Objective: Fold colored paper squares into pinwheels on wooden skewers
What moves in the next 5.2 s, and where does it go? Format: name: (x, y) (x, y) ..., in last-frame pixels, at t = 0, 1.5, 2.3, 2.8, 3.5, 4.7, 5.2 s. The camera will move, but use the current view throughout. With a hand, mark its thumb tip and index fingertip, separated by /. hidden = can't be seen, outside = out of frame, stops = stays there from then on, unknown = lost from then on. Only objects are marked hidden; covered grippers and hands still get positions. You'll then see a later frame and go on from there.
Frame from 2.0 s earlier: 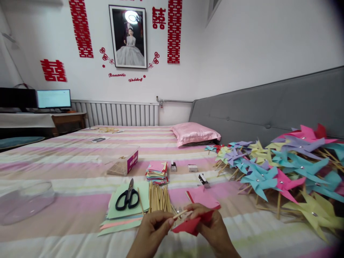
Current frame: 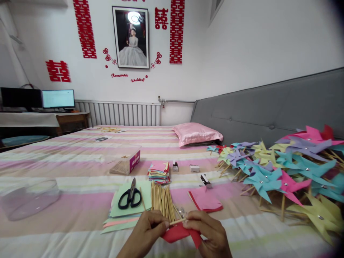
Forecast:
red paper pinwheel on a wooden skewer: (181, 232) (179, 238) (184, 234) (190, 211) (185, 195) stops
left hand: (169, 222)/(161, 237) (168, 225)/(158, 243) (170, 230)/(159, 246) (170, 222)/(173, 235) (182, 222)/(182, 229) (182, 220)/(183, 230) (178, 218)/(180, 227)
right hand: (191, 225)/(184, 225) (189, 230)/(183, 235) (188, 228)/(186, 224) (196, 208)/(199, 194) (196, 206)/(198, 196) (186, 222)/(184, 207) (201, 208)/(199, 196)

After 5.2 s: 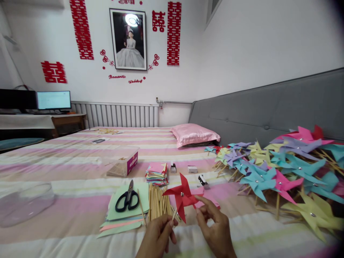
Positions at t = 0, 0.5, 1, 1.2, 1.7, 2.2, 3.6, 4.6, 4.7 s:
red paper pinwheel on a wooden skewer: (182, 194) (186, 197) (186, 195) (185, 195) (182, 193) (182, 192) (186, 197) (185, 205) (185, 205)
left hand: (176, 219)/(177, 228) (177, 220)/(179, 231) (180, 220)/(183, 230) (179, 219)/(182, 231) (176, 218)/(179, 226) (177, 217)/(180, 224) (176, 218)/(177, 232) (168, 215)/(166, 230) (168, 215)/(167, 230)
right hand: (198, 209)/(196, 197) (192, 211)/(190, 210) (188, 212)/(184, 208) (189, 211)/(184, 204) (189, 212)/(186, 203) (187, 215)/(186, 214) (187, 210)/(182, 207) (196, 210)/(193, 200) (195, 211)/(192, 208)

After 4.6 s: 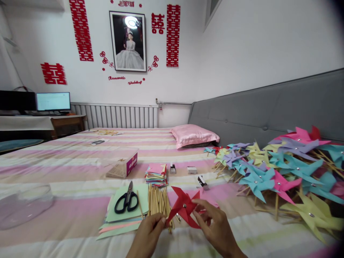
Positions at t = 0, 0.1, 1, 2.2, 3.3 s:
red paper pinwheel on a wooden skewer: (184, 206) (184, 206) (183, 199) (184, 208) (174, 190)
left hand: (167, 216)/(165, 232) (167, 216)/(166, 231) (169, 215)/(169, 230) (167, 218)/(168, 231) (171, 216)/(172, 223)
right hand: (195, 211)/(192, 201) (194, 212)/(192, 209) (188, 214)/(181, 205) (188, 216)/(189, 219) (193, 207)/(193, 211)

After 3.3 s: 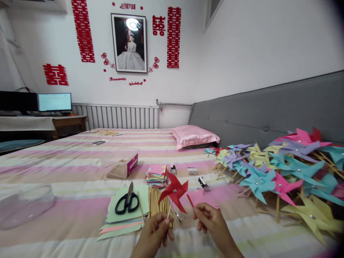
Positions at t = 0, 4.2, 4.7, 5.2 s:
red paper pinwheel on a wooden skewer: (175, 191) (291, 191) stops
pink paper square: (203, 199) (202, 198) (211, 191) (198, 186)
right hand: (194, 208)/(194, 212) (210, 210)/(205, 201) (217, 195)/(213, 193) (208, 199)/(204, 195)

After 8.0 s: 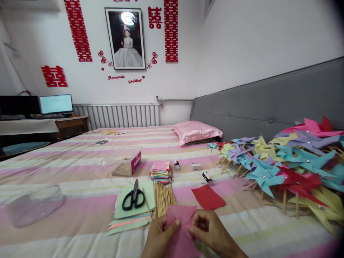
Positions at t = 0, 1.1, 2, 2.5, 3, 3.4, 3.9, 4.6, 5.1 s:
pink paper square: (181, 229) (182, 232) (181, 228) (181, 227) (181, 227) (172, 219) (170, 219) (172, 219) (174, 217)
left hand: (180, 221)/(181, 229) (188, 232)/(185, 230) (185, 225)/(185, 219) (184, 225)/(183, 219) (185, 225)/(181, 220) (172, 215)/(171, 214) (171, 213)/(171, 212) (175, 214)/(174, 215) (177, 215)/(176, 214)
right hand: (187, 228)/(193, 232) (190, 230)/(191, 234) (188, 225)/(189, 203) (188, 224)/(190, 197) (191, 212)/(196, 193) (194, 217)/(192, 210) (184, 239)/(175, 230) (180, 226)/(182, 231) (182, 219)/(186, 228)

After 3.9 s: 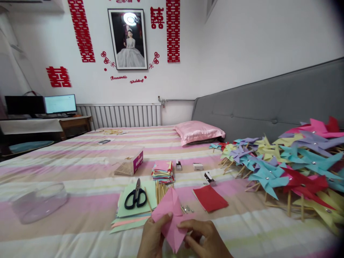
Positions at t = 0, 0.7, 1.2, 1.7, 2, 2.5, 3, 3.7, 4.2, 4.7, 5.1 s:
pink paper square: (172, 218) (174, 218) (176, 216) (177, 216) (179, 217) (183, 220) (188, 234) (189, 237) (186, 231) (174, 219) (173, 216)
left hand: (173, 212)/(173, 211) (177, 213)/(176, 215) (179, 214)/(178, 214) (179, 214)/(177, 212) (180, 214)/(178, 211) (185, 219)/(182, 213) (190, 232)/(189, 239) (189, 237)/(189, 239) unknown
right hand: (186, 239)/(177, 229) (183, 226)/(184, 231) (184, 219)/(188, 227) (184, 219)/(189, 229) (185, 220)/(192, 216) (188, 217)/(193, 203) (194, 236)/(187, 211) (193, 238)/(190, 207) (193, 222)/(193, 202) (199, 208)/(200, 201) (183, 238)/(178, 227)

